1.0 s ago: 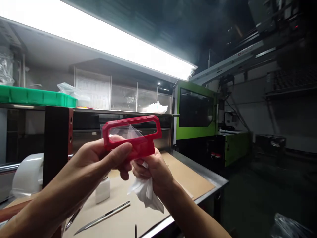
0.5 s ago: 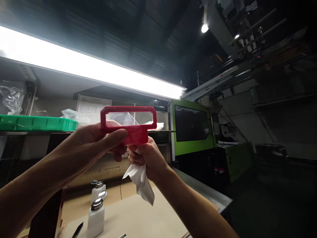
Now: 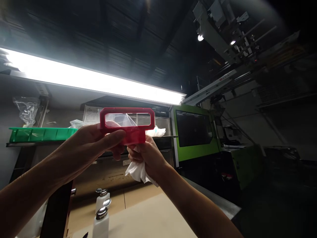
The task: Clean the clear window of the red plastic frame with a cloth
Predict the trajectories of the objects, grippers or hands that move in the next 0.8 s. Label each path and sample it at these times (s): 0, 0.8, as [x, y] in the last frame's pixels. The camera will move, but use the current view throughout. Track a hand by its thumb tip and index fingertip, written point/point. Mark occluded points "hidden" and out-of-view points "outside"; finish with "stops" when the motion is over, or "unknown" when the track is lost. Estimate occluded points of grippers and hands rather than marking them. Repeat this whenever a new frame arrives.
red plastic frame with clear window: [127, 124] [115, 130]
white cloth: [139, 171] [158, 158]
clear protective film: [122, 121] [114, 125]
left hand: [125, 135]/[124, 146] [110, 137]/[112, 149]
right hand: [129, 147]/[138, 147] [152, 142]/[146, 141]

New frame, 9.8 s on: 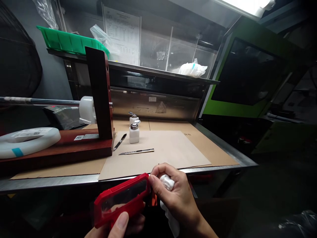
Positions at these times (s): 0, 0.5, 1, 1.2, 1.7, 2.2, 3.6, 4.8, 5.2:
red plastic frame with clear window: [122, 200] [127, 180] [116, 164] [120, 122] hidden hidden hidden hidden [128, 73]
white cloth: [169, 202] [150, 212] [164, 183] [173, 155] [214, 102] hidden hidden [178, 71] [168, 121]
clear protective film: [116, 200] [120, 182] [110, 161] [111, 117] hidden hidden hidden hidden [116, 74]
right hand: [148, 178]/[151, 184] [135, 201]/[133, 206] [141, 177]/[137, 175] [161, 111]/[153, 119] unknown

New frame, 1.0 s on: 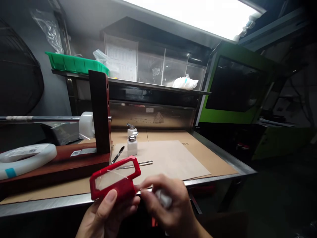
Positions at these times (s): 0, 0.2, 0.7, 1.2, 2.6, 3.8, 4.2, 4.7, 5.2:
red plastic frame with clear window: [115, 180] [121, 139] [147, 63] hidden hidden [103, 17] [129, 98] [130, 140] [142, 152]
white cloth: [163, 198] [170, 169] [198, 126] [205, 67] [186, 56] [169, 102] [164, 137] [154, 165] [165, 180]
clear protective film: [110, 177] [113, 135] [135, 50] hidden hidden [82, 0] [118, 99] [124, 162] [106, 162]
left hand: [122, 189]/[126, 184] [124, 145]/[133, 148] [161, 73]/[167, 95] unknown
right hand: [141, 193]/[137, 191] [157, 129]/[151, 135] [200, 54]/[188, 76] unknown

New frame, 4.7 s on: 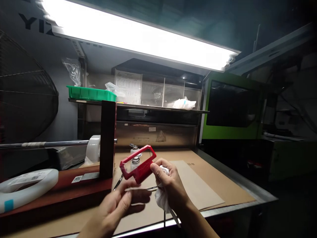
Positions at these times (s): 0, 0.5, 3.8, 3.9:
red plastic frame with clear window: [139, 165] [150, 178] outside outside
white cloth: [163, 194] [175, 212] outside outside
clear protective film: [133, 190] [113, 190] hidden hidden
left hand: [135, 188]/[142, 182] [116, 189]/[120, 192] outside outside
right hand: [152, 164]/[155, 175] [164, 175]/[167, 188] outside outside

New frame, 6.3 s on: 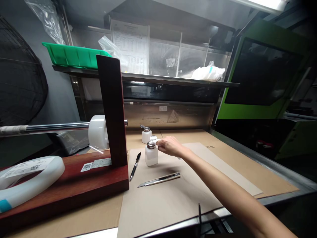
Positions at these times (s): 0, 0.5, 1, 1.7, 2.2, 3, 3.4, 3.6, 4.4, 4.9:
white cloth: [155, 142] [156, 142] [192, 107] hidden hidden hidden hidden hidden hidden hidden
right hand: [160, 147]/[160, 150] [159, 147]/[158, 150] [190, 115]/[179, 112] unknown

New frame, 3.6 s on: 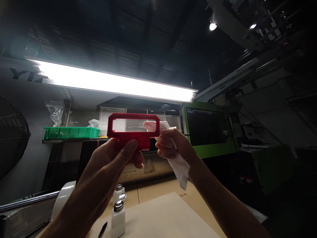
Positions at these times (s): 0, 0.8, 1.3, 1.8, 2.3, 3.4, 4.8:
red plastic frame with clear window: [133, 130] [132, 132] [133, 134] [132, 134] [127, 125] [134, 132] [127, 138]
white cloth: [176, 155] [171, 160] [168, 160] [167, 159] [174, 134] [151, 134] [164, 144]
left hand: [139, 142]/[141, 153] [138, 143]/[139, 152] [138, 145]/[140, 155] [138, 145]/[140, 154] [133, 137]/[131, 140] [136, 142]/[135, 145] [129, 148]/[128, 150]
right hand: [160, 132]/[169, 143] [160, 137]/[162, 144] [162, 139]/[159, 141] [162, 137]/[160, 141] [167, 140]/[159, 139] [155, 138]/[155, 140] [166, 152]/[161, 154]

